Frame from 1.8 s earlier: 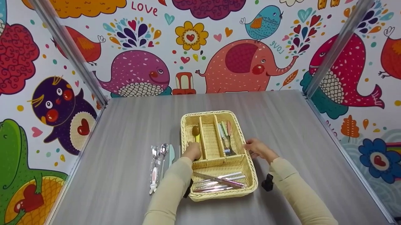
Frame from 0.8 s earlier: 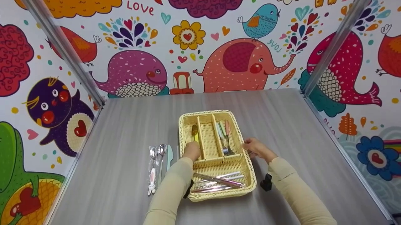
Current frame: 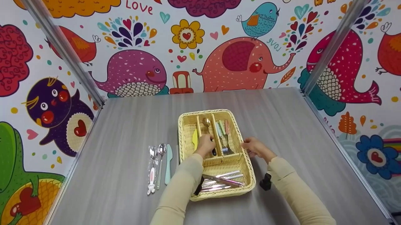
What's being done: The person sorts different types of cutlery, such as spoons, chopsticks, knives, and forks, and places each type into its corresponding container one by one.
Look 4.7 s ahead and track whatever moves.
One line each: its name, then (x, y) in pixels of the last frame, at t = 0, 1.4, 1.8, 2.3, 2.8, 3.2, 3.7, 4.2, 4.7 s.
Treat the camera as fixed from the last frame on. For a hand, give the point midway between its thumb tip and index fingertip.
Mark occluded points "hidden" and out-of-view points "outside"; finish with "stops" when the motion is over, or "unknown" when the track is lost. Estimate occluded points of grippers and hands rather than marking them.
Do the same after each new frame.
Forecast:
spoon with white bunny handle: (152, 170) (152, 170) (152, 170) (150, 175) (150, 175) (168, 148) (195, 139) (206, 143) (210, 139)
left hand: (214, 145) (186, 123) (151, 147) (153, 174) (154, 169) (171, 143) (199, 135) (211, 141) (215, 145)

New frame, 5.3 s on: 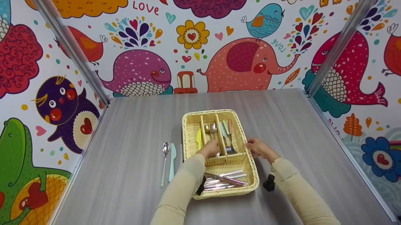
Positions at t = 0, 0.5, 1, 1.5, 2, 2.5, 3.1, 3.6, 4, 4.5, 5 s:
long silver spoon: (164, 164) (164, 164) (164, 164) (162, 166) (162, 147) (199, 130) (213, 138) (213, 137) stops
left hand: (217, 151) (181, 125) (161, 163) (164, 169) (163, 148) (201, 133) (215, 141) (217, 145) (221, 147) (222, 145) unknown

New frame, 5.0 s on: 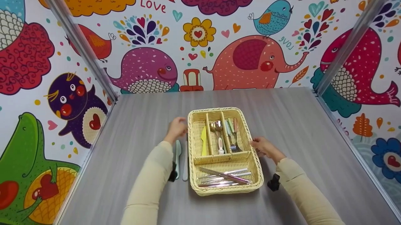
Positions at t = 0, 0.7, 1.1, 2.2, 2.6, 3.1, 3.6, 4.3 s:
mint green knife: (178, 159) (176, 161) (177, 157) (200, 132) (201, 137) (205, 140) stops

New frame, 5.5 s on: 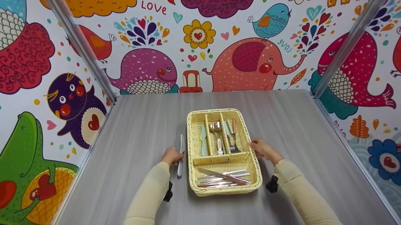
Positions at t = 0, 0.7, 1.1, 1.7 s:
gray-blue knife: (181, 156) (186, 127) (196, 134) (199, 137)
left hand: (180, 160) (185, 134) (194, 140) (198, 145)

